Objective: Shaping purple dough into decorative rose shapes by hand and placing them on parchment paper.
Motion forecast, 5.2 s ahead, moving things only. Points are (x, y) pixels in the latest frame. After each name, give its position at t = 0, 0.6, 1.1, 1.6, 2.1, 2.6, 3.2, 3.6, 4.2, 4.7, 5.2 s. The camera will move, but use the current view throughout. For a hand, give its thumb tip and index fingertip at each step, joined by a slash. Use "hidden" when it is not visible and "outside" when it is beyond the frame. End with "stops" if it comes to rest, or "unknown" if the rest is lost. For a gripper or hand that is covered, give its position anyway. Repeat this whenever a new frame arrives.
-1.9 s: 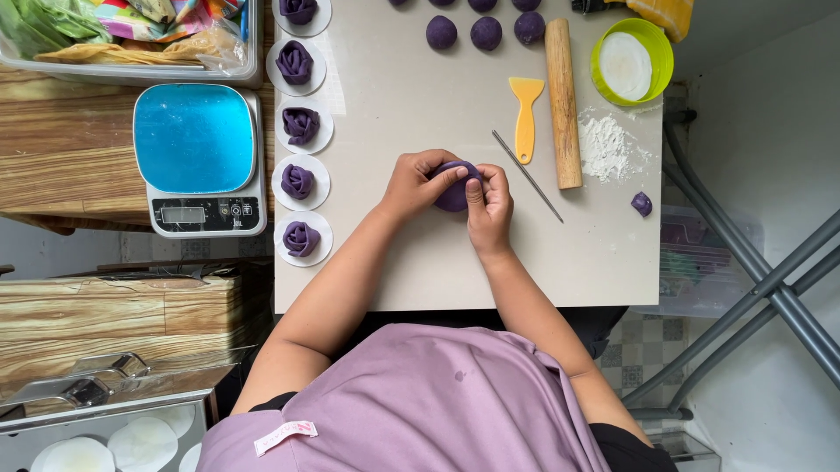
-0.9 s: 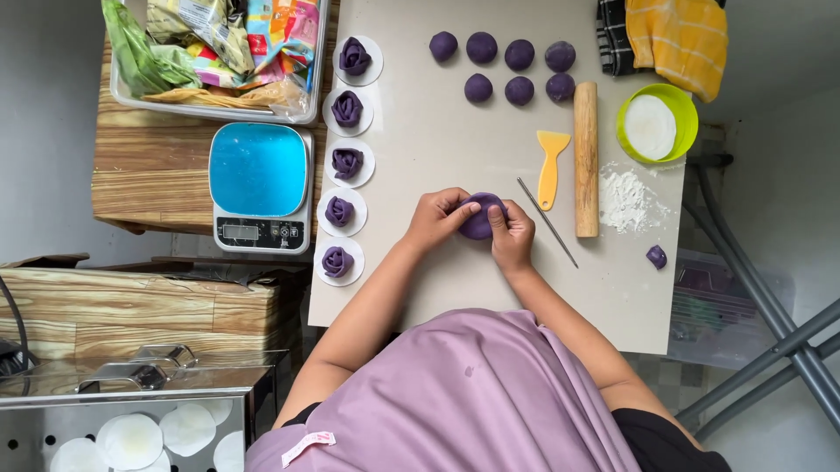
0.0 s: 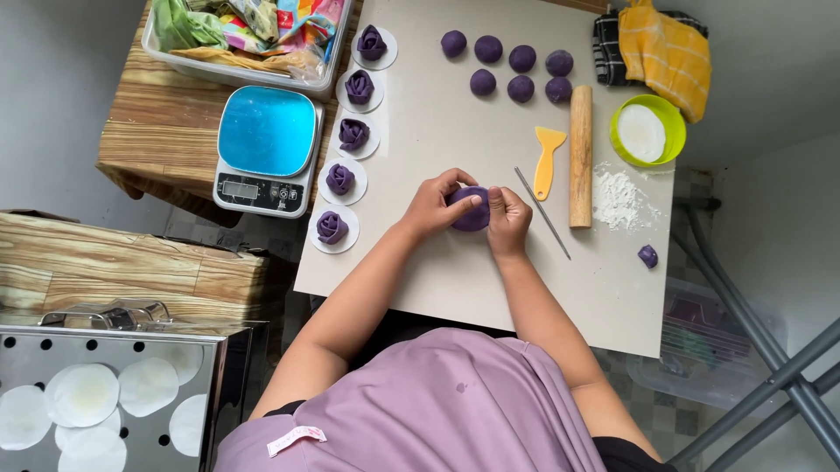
left hand: (478, 198)/(475, 187) (476, 193)/(475, 190) (476, 190)/(477, 184) (474, 186)/(477, 174) (473, 190)/(467, 199) (474, 185)/(469, 189) stops
right hand: (497, 187)/(492, 215) (502, 184)/(494, 211) (480, 190)/(484, 220) (473, 196)/(484, 219) (483, 188)/(481, 211) (480, 182)/(475, 194) (488, 186)/(485, 195) (480, 189)/(484, 214) (481, 192)/(488, 217) (482, 194)/(490, 219) (481, 185)/(487, 210)

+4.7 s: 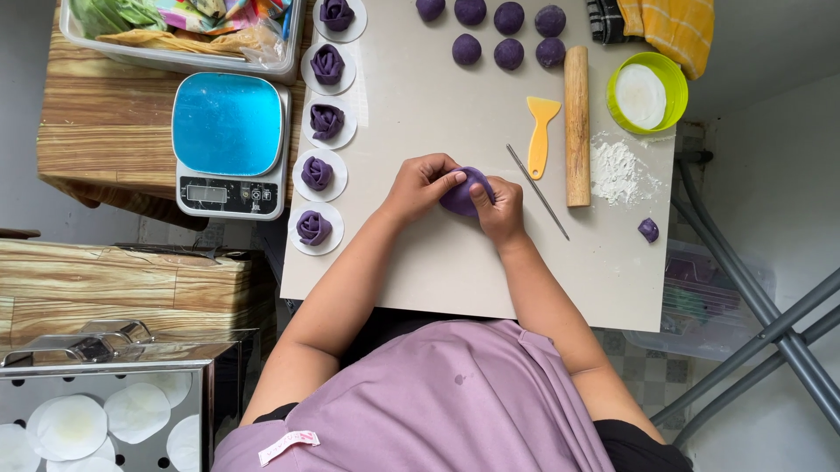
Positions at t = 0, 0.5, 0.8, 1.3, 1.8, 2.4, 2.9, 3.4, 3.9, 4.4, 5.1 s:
right hand: (474, 184)/(484, 208) (473, 176)/(480, 201) (473, 173)/(470, 185) (467, 174)/(468, 193) (479, 171)/(475, 191) (486, 175)/(483, 205) (479, 170)/(479, 194) (470, 183)/(476, 209) (472, 173)/(475, 193) (474, 162)/(471, 174) (477, 169)/(473, 185)

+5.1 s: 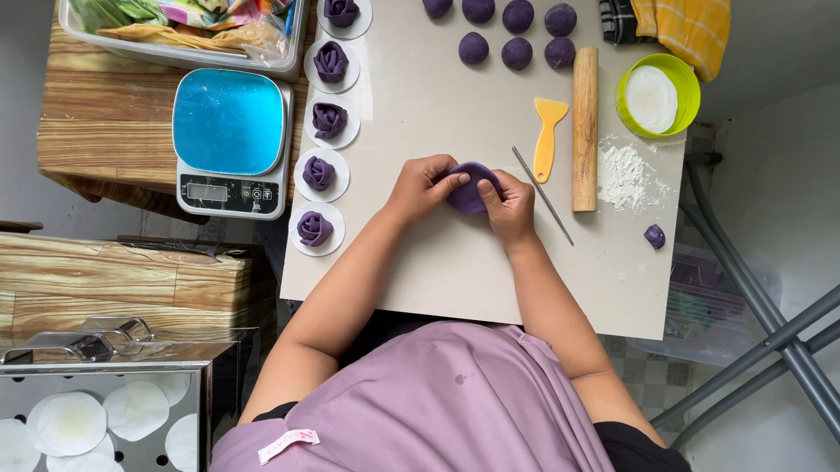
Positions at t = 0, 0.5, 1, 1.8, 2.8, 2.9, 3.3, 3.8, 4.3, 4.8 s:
left hand: (464, 174)/(460, 179) (468, 182)/(467, 185) (470, 190)/(465, 195) (468, 188)/(465, 192) (471, 193)/(469, 192) (470, 195)/(466, 195) (468, 194)/(468, 192) (464, 178)/(463, 183) (469, 195)/(462, 193) (466, 187)/(464, 190)
right hand: (483, 176)/(478, 191) (484, 179)/(482, 201) (485, 178)/(486, 203) (491, 177)/(487, 197) (485, 181)/(480, 171) (474, 181)/(469, 178) (485, 182)/(477, 187) (480, 176)/(474, 173) (478, 179)/(480, 180) (491, 178)/(489, 192)

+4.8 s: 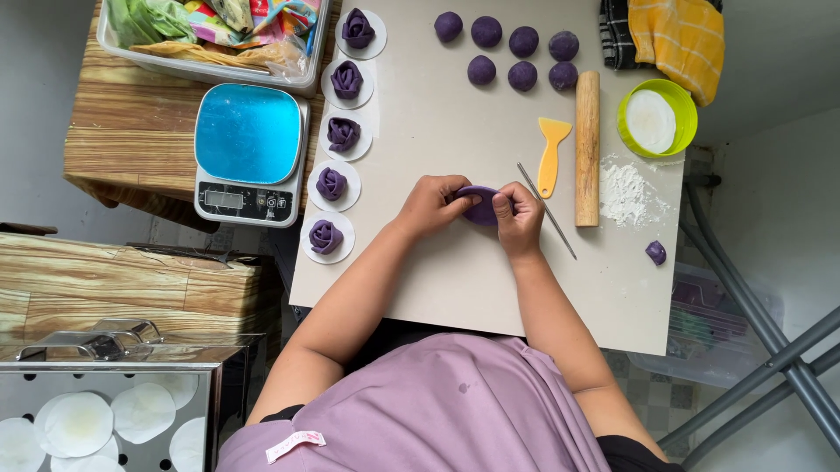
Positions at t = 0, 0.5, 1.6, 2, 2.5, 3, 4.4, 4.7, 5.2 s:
flattened purple dough disc: (479, 206) (475, 206) (472, 208) (462, 217) (464, 217) (469, 215) (478, 202) stops
left hand: (473, 200)/(471, 202) (474, 199)/(475, 199) (473, 192)/(468, 203) (473, 182)/(454, 201) (476, 184)/(456, 200) (480, 190)/(463, 202) (480, 196)/(478, 194) (479, 199)/(479, 194) (475, 191)/(475, 193)
right hand: (498, 191)/(495, 204) (487, 193)/(485, 205) (482, 190)/(486, 213) (462, 210)/(480, 222) (465, 211)/(479, 222) (477, 208)/(484, 220) (487, 187)/(483, 206) (492, 187)/(489, 210) (481, 190)/(489, 218)

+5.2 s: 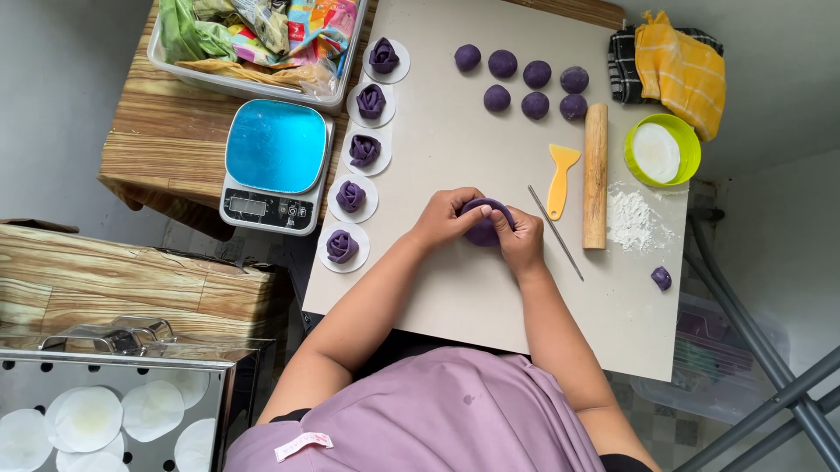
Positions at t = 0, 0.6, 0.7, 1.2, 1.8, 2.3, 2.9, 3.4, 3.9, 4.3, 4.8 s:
left hand: (488, 208)/(488, 211) (496, 218)/(496, 207) (489, 217)/(484, 220) (489, 222)/(479, 224) (485, 218)/(486, 194) (482, 221)/(483, 218) (484, 217)/(482, 214) (488, 223)/(485, 214) (490, 225)/(484, 222) (483, 207)/(477, 208) (486, 206)/(485, 183)
right hand: (494, 208)/(500, 235) (505, 208)/(506, 236) (511, 210)/(510, 235) (507, 208)/(506, 233) (492, 213)/(497, 234) (494, 212)/(496, 232) (496, 211)/(494, 229) (499, 210)/(501, 235) (511, 210)/(508, 232) (495, 209)/(497, 235) (502, 206)/(497, 227)

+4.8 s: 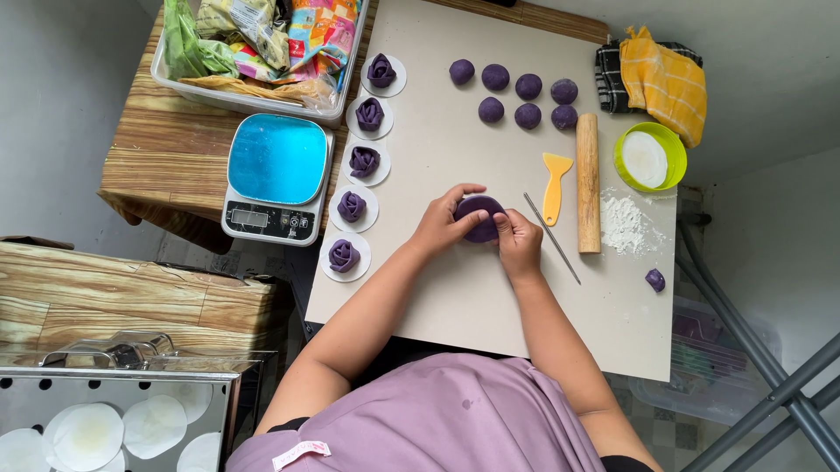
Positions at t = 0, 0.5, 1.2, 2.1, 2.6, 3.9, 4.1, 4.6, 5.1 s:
flattened purple dough disc: (479, 218) (481, 225) (484, 231) (488, 234) (482, 237) (488, 234) (488, 232) (489, 240) (492, 233)
left hand: (485, 212)/(483, 190) (484, 220)/(483, 219) (483, 226)/(481, 225) (484, 227)/(479, 230) (485, 227)/(485, 229) (485, 235)/(485, 212) (489, 230)/(493, 200) (491, 233)/(494, 231) (495, 226)/(496, 222)

